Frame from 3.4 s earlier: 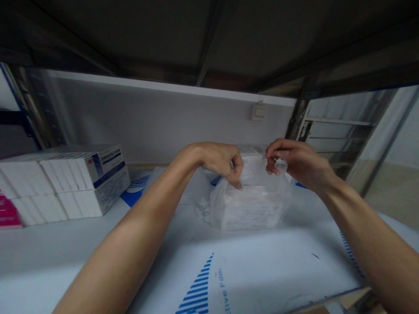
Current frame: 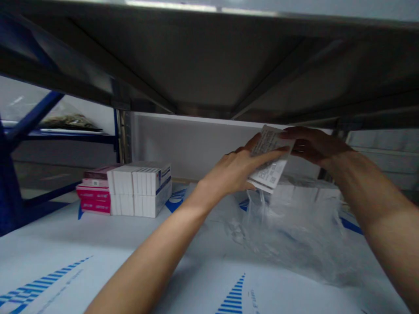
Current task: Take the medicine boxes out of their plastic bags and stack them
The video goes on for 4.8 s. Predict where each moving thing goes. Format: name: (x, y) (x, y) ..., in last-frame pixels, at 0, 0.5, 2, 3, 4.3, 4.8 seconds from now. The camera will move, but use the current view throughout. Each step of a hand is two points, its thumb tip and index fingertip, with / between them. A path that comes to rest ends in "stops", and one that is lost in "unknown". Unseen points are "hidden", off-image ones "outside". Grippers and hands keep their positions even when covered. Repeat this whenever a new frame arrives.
translucent plastic bag: (291, 237) (291, 237) (291, 237) (284, 229) (282, 195) (285, 190)
bundle of white and blue medicine boxes: (270, 159) (168, 153) (116, 159) (130, 158) stops
left hand: (258, 186)/(286, 149) (171, 173)/(169, 132) (118, 162)/(121, 144) (260, 200)/(251, 205) (247, 200)/(248, 197) (245, 184)/(252, 180)

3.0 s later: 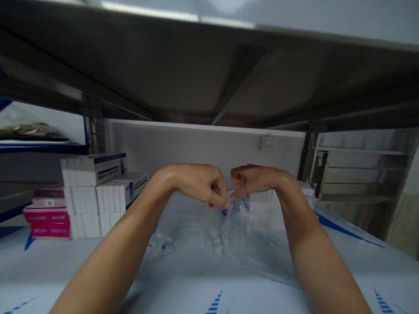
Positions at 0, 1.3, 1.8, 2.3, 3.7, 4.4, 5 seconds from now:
translucent plastic bag: (255, 240) (254, 202) (259, 196) (254, 196) (227, 174) (218, 181) (209, 176)
left hand: (230, 211)/(223, 216) (220, 210)/(223, 206) (218, 193)/(226, 187) (213, 192)/(205, 191) (216, 160)/(213, 153) (203, 166)/(207, 159) (189, 160)/(189, 156)
right hand: (233, 200)/(236, 188) (264, 137)/(261, 138) (282, 132)/(283, 137) (278, 139)/(280, 141) (234, 168)/(227, 162) (231, 166)/(228, 160) (235, 169)/(237, 168)

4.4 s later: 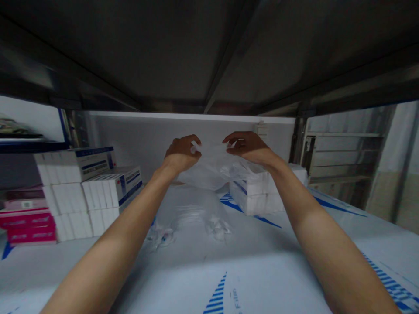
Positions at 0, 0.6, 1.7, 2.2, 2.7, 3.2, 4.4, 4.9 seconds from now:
translucent plastic bag: (215, 166) (207, 163) hidden (204, 174) (210, 152) (192, 200) (191, 213) (191, 214)
left hand: (198, 154)/(201, 146) (183, 149)/(183, 145) unknown
right hand: (226, 151)/(223, 145) (231, 153)/(232, 153) unknown

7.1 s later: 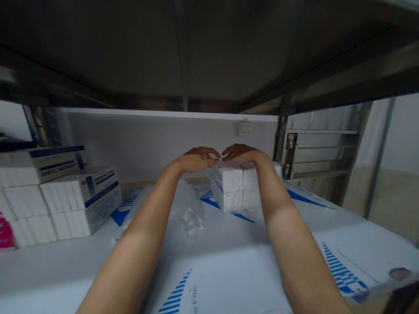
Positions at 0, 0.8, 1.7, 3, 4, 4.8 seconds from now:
translucent plastic bag: (227, 175) (225, 181) (225, 183) (235, 233) (236, 248) (246, 239)
bundle of white and blue medicine boxes: (228, 178) (227, 183) (225, 186) (240, 234) (232, 235) (227, 219)
left hand: (216, 163)/(220, 160) (206, 180)/(207, 175) (202, 187)/(215, 167) (223, 209)/(218, 210) (217, 248)/(210, 228) (224, 244)/(213, 220)
right hand: (224, 163)/(222, 157) (213, 178)/(215, 161) unknown

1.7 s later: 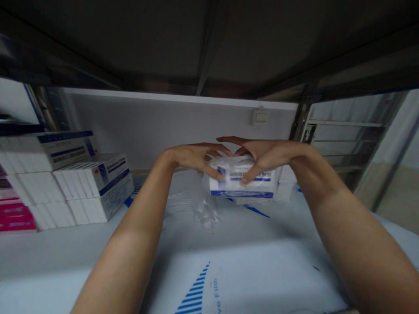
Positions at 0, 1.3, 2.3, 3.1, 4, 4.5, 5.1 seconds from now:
translucent plastic bag: (242, 176) (256, 229) (255, 243) (267, 235) (232, 202) stops
bundle of white and blue medicine boxes: (242, 179) (262, 231) (250, 230) (246, 214) (178, 149) (80, 143) (68, 152)
left hand: (223, 181)/(234, 159) (250, 207)/(245, 208) (241, 245)/(230, 224) (247, 241)/(232, 214) (167, 175)/(178, 139) (75, 153)/(58, 112) (64, 153)/(61, 135)

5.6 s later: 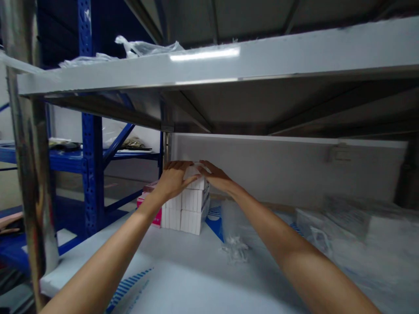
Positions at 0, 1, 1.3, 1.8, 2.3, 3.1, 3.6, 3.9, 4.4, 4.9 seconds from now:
translucent plastic bag: (334, 257) (366, 273) (353, 262) (350, 263) (308, 246) (296, 246) (291, 240) (307, 260) (305, 265) (268, 215)
left hand: (197, 174)/(194, 164) (329, 293)/(320, 262) (304, 277)/(308, 269) (303, 276)/(300, 280) (264, 223)/(248, 204) (265, 237)/(269, 229) (257, 215)/(253, 205) (281, 238)/(284, 232) (275, 223)/(265, 202) (253, 196)/(251, 195)
right hand: (197, 167)/(198, 161) (333, 215)/(325, 208) (348, 207)/(345, 201) (366, 204)/(369, 196) (331, 209)/(332, 193) (345, 277)/(312, 241) (418, 307)/(338, 253) (340, 234)/(329, 229) (317, 231)/(304, 198) (288, 200)/(282, 191)

